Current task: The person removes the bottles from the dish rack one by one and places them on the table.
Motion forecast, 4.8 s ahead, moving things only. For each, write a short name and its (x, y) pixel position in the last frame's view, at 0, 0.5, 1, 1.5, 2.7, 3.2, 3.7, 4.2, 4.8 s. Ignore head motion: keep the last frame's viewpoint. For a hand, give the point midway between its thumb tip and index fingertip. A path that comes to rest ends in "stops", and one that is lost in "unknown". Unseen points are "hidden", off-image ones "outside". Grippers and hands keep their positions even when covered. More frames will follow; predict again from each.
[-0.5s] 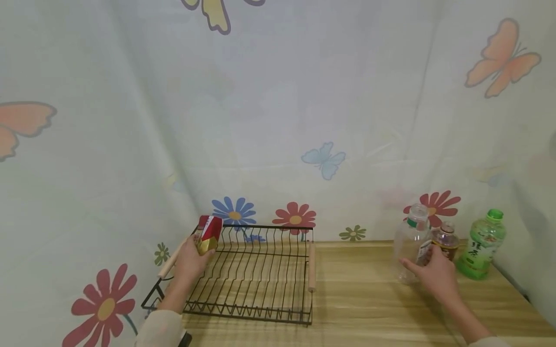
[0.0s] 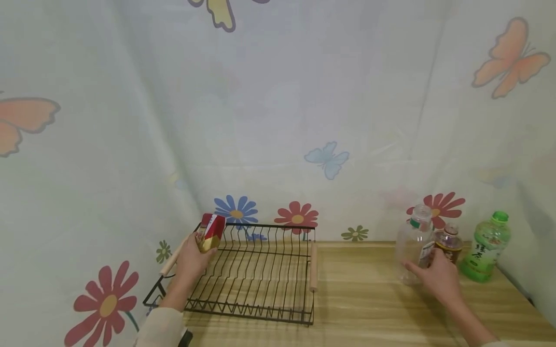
red and gold labeled bottle: (209, 234) (215, 227) (253, 224) (290, 237) (327, 247) (328, 251) (335, 246) (355, 230) (359, 237)
left hand: (203, 239) (211, 231) (245, 228) (280, 239) (319, 247) (318, 251) (313, 246) (283, 250) (271, 307)
right hand: (406, 254) (417, 260) (416, 251) (381, 252) (321, 248) (320, 251) (331, 245) (348, 232) (352, 232)

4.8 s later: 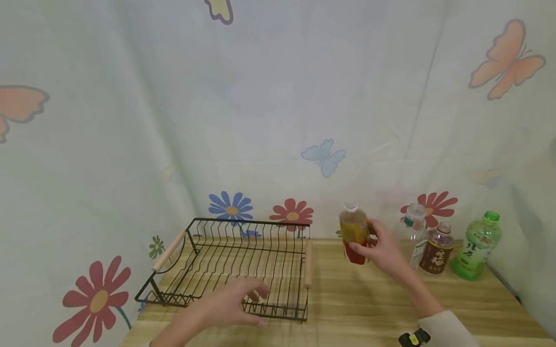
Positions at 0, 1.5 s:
red and gold labeled bottle: (354, 234) (349, 252)
right hand: (347, 230) (341, 246)

